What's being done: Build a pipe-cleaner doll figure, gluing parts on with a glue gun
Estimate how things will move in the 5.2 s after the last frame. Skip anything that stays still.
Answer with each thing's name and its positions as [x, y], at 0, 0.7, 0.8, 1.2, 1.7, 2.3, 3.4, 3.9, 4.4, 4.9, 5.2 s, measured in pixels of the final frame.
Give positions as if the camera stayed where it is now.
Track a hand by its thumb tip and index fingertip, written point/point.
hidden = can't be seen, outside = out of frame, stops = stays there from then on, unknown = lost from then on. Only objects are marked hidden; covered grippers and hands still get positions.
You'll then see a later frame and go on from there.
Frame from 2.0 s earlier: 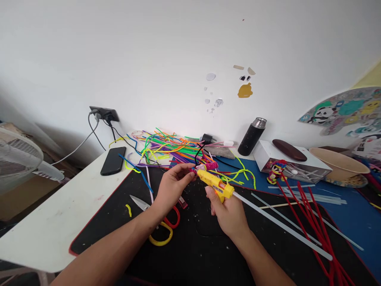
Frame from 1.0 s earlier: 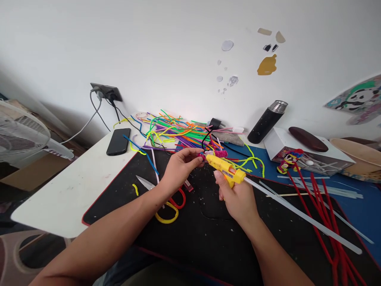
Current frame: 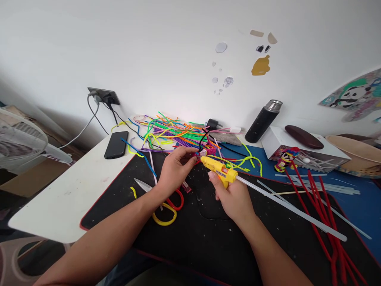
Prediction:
yellow hot glue gun: [219, 169] [234, 163] [238, 161] [248, 159] [246, 160] [246, 160] [248, 161] [245, 170] [236, 183] [231, 186] [230, 191]
pink pipe-cleaner doll: [204, 153] [200, 143] [204, 144] [208, 147] [220, 165] [218, 167] [218, 166] [214, 165] [207, 172] [204, 173] [201, 176]
left hand: [198, 158]/[200, 151] [191, 147]/[188, 141] [194, 150]/[191, 143] [196, 151]/[194, 145] [207, 166]/[208, 159] [207, 160]/[207, 162] [209, 163]/[207, 152] [202, 158]/[199, 144] [195, 160]/[197, 144] [195, 161]/[199, 145] [192, 164]/[196, 146]
right hand: [210, 172]/[211, 183] [226, 161]/[218, 171] [234, 158]/[223, 166] [245, 155]/[232, 161] [243, 157]/[230, 166] [234, 159]/[230, 167] [235, 159]/[230, 164] [224, 171]/[223, 168] [210, 185]/[211, 178] [204, 190]/[207, 183] [203, 194]/[205, 188]

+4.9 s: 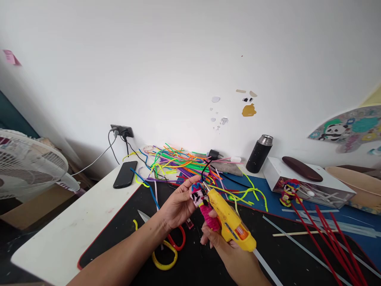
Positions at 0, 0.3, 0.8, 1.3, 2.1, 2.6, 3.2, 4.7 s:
yellow hot glue gun: [230, 220] [228, 225] [231, 221] [238, 216] [234, 211] [238, 207] [239, 207] [232, 209]
pink pipe-cleaner doll: [204, 206] [201, 209] [204, 206] [208, 204] [205, 203] [209, 197] [212, 197] [208, 201]
left hand: [196, 193]/[199, 178] [193, 196]/[197, 178] [194, 194]/[195, 181] [196, 191]/[197, 181] [193, 191]/[194, 179] [190, 177]/[190, 175] [200, 190]/[197, 184] [198, 183]/[192, 186]
right hand: [204, 223]/[208, 217] [203, 227]/[206, 222] [206, 224]/[207, 217] [211, 219]/[211, 213] [214, 215]/[214, 212] [219, 211]/[220, 207] [218, 209]/[219, 205] [213, 211]/[213, 208]

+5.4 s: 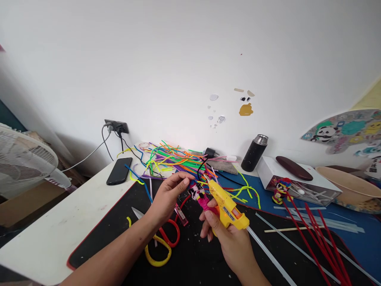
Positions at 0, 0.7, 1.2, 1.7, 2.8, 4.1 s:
pink pipe-cleaner doll: [202, 199] [201, 199] [201, 199] [201, 198] [204, 195] [198, 191]
left hand: [190, 180]/[192, 179] [192, 181]/[192, 180] [193, 181]/[192, 180] [192, 181]/[192, 171] [191, 185]/[197, 188] [185, 176]/[190, 175]
right hand: [207, 207]/[208, 205] [207, 208]/[207, 206] [207, 209]/[206, 206] [207, 208]/[207, 207] [215, 205]/[216, 201] [215, 202]/[210, 197]

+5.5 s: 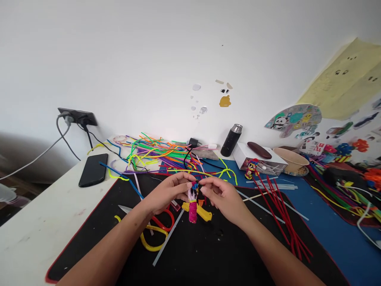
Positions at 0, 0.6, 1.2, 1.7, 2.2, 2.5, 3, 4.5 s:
pink pipe-cleaner doll: [193, 203] [192, 205] [191, 196] [192, 194] [193, 196] [194, 197] [201, 194] [206, 197]
left hand: [194, 184]/[196, 181] [194, 180]/[195, 188] [197, 194]/[198, 178] [198, 190]/[196, 180] [200, 192]/[198, 182] [201, 193]/[198, 181] [204, 196]/[202, 181] [205, 201]/[211, 195]
right hand: [201, 187]/[199, 185] [199, 188]/[198, 189] [204, 189]/[203, 189] [207, 192]/[206, 190] [205, 192]/[207, 191] [206, 192]/[208, 191] [208, 192]/[209, 192] [212, 192]/[212, 193]

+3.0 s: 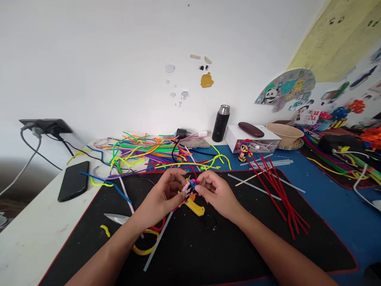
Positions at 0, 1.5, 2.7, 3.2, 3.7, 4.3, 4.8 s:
pink pipe-cleaner doll: [187, 189] [192, 191] [191, 192] [179, 185] [169, 177] [168, 175] [171, 178]
left hand: [188, 191]/[187, 175] [192, 196]/[197, 188] [194, 192]/[195, 185] [182, 180]/[181, 171] [170, 171]/[170, 164] [168, 170]/[167, 162] [171, 171]/[170, 165]
right hand: [194, 185]/[197, 184] [197, 185]/[200, 185] [201, 181]/[202, 183] [206, 172]/[203, 179] [190, 158]/[196, 169] [192, 160]/[190, 165] [193, 159]/[197, 171]

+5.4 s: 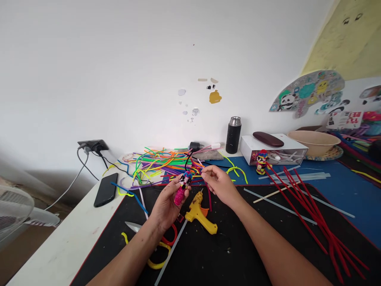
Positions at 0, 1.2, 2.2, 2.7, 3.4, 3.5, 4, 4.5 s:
pink pipe-cleaner doll: [182, 189] [187, 195] stops
left hand: [183, 183]/[181, 177] [188, 188]/[190, 180] [187, 187]/[188, 180] [189, 188]/[190, 180] [188, 188]/[190, 180] [188, 188]/[190, 180] [188, 188]/[189, 180] [187, 187]/[187, 179]
right hand: [201, 172]/[203, 174] [196, 178]/[196, 179] stops

